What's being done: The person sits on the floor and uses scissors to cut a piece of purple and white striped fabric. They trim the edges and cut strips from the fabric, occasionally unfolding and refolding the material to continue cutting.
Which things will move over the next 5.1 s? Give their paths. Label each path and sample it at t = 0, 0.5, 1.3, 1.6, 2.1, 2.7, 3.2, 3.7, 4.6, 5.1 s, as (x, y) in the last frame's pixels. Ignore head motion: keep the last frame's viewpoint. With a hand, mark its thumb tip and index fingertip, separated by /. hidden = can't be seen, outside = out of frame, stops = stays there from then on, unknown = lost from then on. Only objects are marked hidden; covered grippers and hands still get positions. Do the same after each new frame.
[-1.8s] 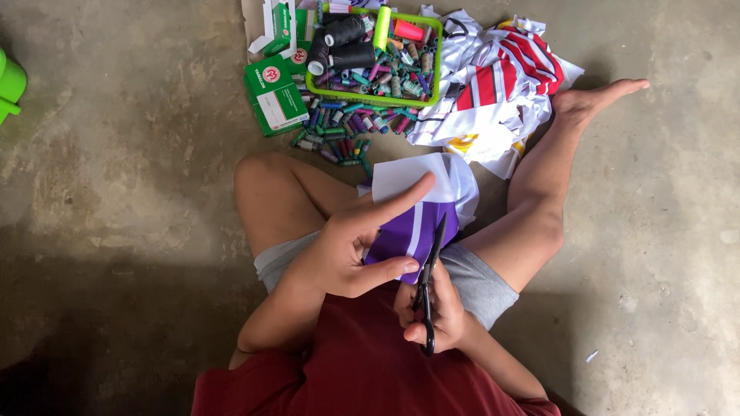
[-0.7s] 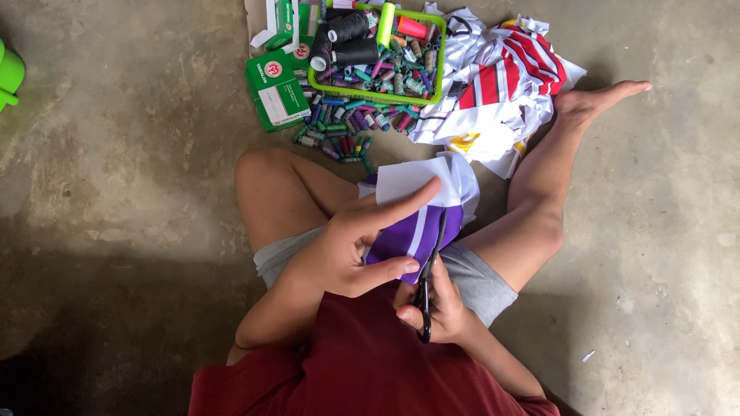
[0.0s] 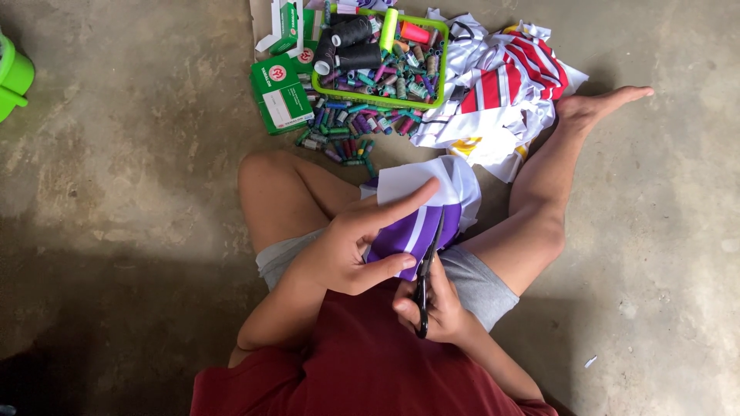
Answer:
black scissors: (425, 270) (458, 229) (633, 173) (517, 195) (512, 197) (463, 241) (428, 242) (420, 237) stops
large purple and white striped fabric: (445, 220) (430, 220) (469, 191) (436, 206) (433, 216) (429, 210) (437, 212) (440, 211) (443, 212) (449, 211)
purple and white fabric strip: (407, 220) (397, 190) (422, 164) (398, 168) (388, 187) (393, 162) (398, 167) (395, 186) (388, 192) (389, 193)
left hand: (415, 257)/(434, 187) (395, 214)/(407, 153) (430, 142)/(458, 132) (406, 162)/(418, 144) (400, 181)/(410, 171) (401, 161)/(419, 135) (406, 181)/(421, 140) (413, 203)/(418, 151) (385, 177)/(389, 152) (370, 177)/(356, 124)
right hand: (399, 307)/(425, 241) (419, 250)/(454, 216) (544, 170)/(661, 139) (482, 209)/(520, 176) (482, 217)/(517, 185) (470, 271)/(465, 218) (448, 290)/(424, 226) (442, 293)/(414, 214) (438, 297)/(402, 217) (458, 286)/(405, 223)

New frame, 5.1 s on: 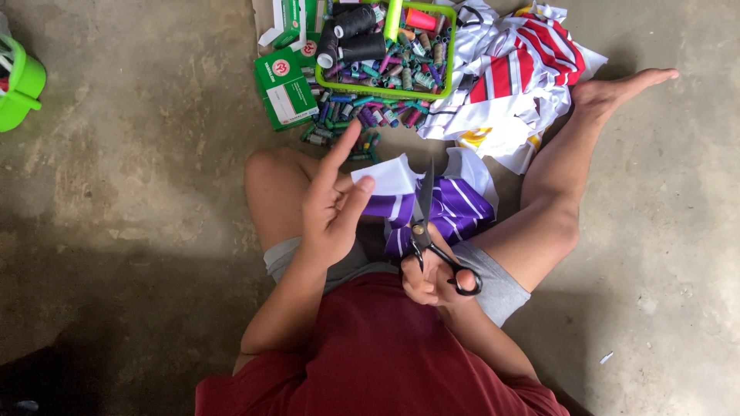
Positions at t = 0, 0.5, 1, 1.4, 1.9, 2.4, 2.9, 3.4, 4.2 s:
black scissors: (421, 235) (421, 234) (429, 234) (426, 219) (430, 215) (432, 212) stops
purple and white fabric strip: (387, 193) (388, 189) (397, 194) (395, 181) (390, 171) (399, 215) (366, 216) (383, 225) (435, 208)
left hand: (368, 176)/(351, 121) (366, 174)/(375, 164) (383, 180)/(390, 172) (380, 160)/(387, 153) (376, 147)/(401, 141) (401, 207)/(411, 196) (343, 151)/(344, 142) (368, 177)/(346, 143) (415, 213)/(423, 178)
right hand: (463, 286)/(406, 222) (464, 291)/(410, 215) (451, 297)/(413, 214) (410, 245)/(416, 189) (442, 244)/(446, 209) (428, 244)/(423, 221) (382, 265)/(377, 251) (393, 241)/(405, 256) (456, 216)/(446, 212)

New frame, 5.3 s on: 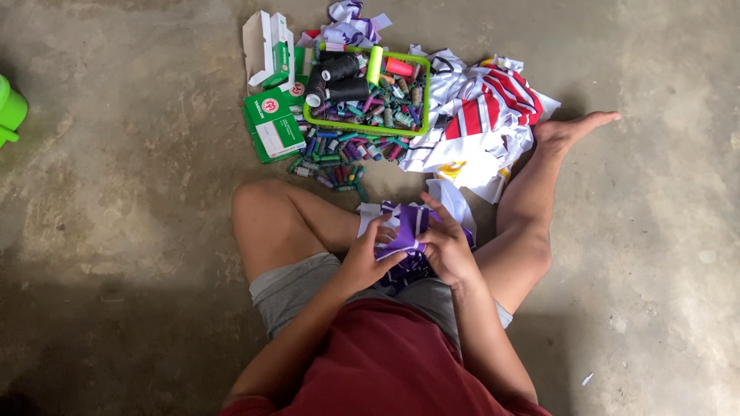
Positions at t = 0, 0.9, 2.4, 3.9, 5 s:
purple and white fabric strip: (402, 229) (439, 234) (389, 242) (352, 22) (352, 22)
left hand: (405, 252)/(394, 221) (431, 245)/(444, 234) (386, 206)/(383, 212) (323, 154)/(325, 166) (407, 235)/(387, 236)
right hand: (419, 239)/(423, 198) (406, 271)/(405, 252) (380, 228)/(379, 226) (580, 105)/(582, 98) (424, 256)/(445, 233)

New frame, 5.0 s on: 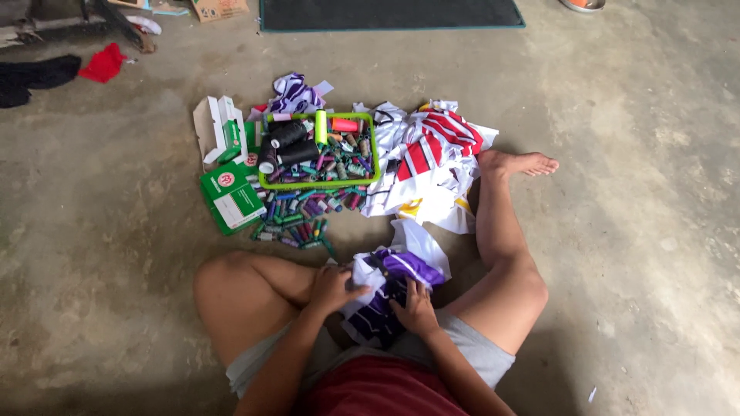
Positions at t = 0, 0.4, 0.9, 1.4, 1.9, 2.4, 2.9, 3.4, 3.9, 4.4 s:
black scissors: (391, 277) hidden hidden hidden hidden (444, 262) (451, 253) (482, 250) (527, 245) (527, 267)
large purple and white striped fabric: (399, 277) (398, 280) (408, 305) (401, 261) (416, 228) (391, 254) (368, 275) (357, 277) (409, 259) (411, 276)
left hand: (367, 282)/(349, 286) (380, 281)/(372, 279) (408, 327)/(401, 313) (316, 255)/(314, 223) (360, 277)/(348, 236) (336, 251)/(329, 237) (347, 280)/(343, 263) (315, 269)/(317, 252) (341, 265)/(343, 236) (332, 259)/(328, 260)
right hand: (390, 300)/(406, 273) (386, 297)/(401, 277) (393, 281)/(393, 273) (411, 254)/(419, 250) (415, 245)/(420, 245) (422, 245)/(430, 260) (428, 247)/(429, 251) (406, 243)/(418, 254) (518, 243)/(512, 257) (498, 253)/(504, 265)

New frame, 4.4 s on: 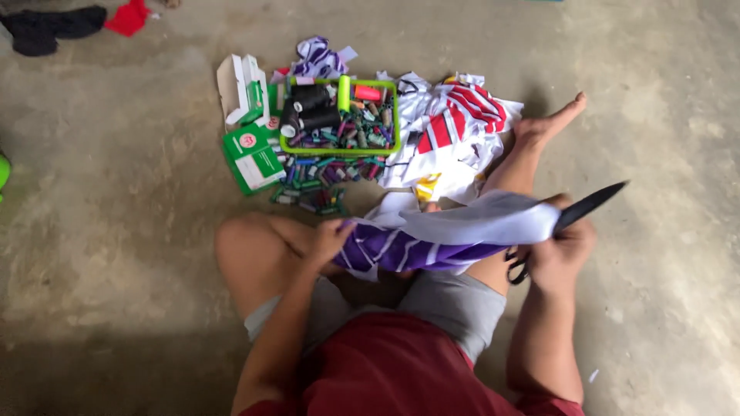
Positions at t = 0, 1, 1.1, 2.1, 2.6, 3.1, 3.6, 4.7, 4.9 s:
black scissors: (557, 225) (521, 268) (497, 287) (547, 254) (468, 248) (433, 245) (423, 228) (422, 259) (408, 274)
large purple and white striped fabric: (434, 237) (407, 261) (397, 262) (425, 284) (403, 155) (391, 169) (391, 168) (390, 159) (393, 161)
left hand: (353, 221)/(350, 222) (343, 243)/(332, 256) (354, 288)/(342, 297) (361, 280)/(371, 270) (360, 203)/(356, 198) (354, 226)/(356, 229) (378, 237)/(377, 238) (372, 222)/(386, 230) (368, 224)/(399, 231)
right hand: (531, 208)/(535, 222) (516, 241)/(520, 254) (475, 262)/(465, 262) (523, 235)/(530, 248) (427, 131)/(427, 137) (419, 224)/(427, 223) (411, 228)/(422, 219) (412, 233)/(402, 247) (425, 203)/(415, 213)

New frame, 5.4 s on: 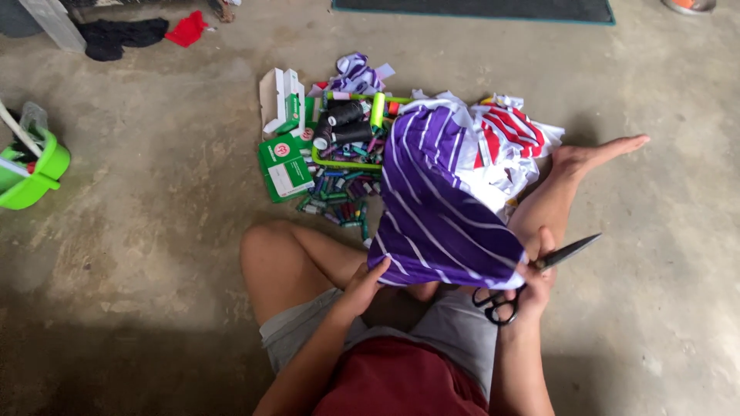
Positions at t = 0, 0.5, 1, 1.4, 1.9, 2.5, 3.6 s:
black scissors: (532, 270) (458, 291) (464, 262) (447, 269) hidden hidden (692, 131)
large purple and white striped fabric: (439, 208) (422, 208) (417, 205) (419, 204) (419, 202) (420, 202) (531, 54)
left hand: (393, 252)/(390, 259) (366, 245)/(373, 248) (386, 252)/(387, 254) (388, 266)/(379, 268) (392, 274)/(384, 273) (393, 275)/(385, 274) unknown
right hand: (510, 262)/(537, 233) (437, 267)/(438, 286) (451, 253)/(452, 258) (434, 259)/(446, 254) (419, 268)/(438, 261) (412, 286)/(414, 290) (718, 88)/outside

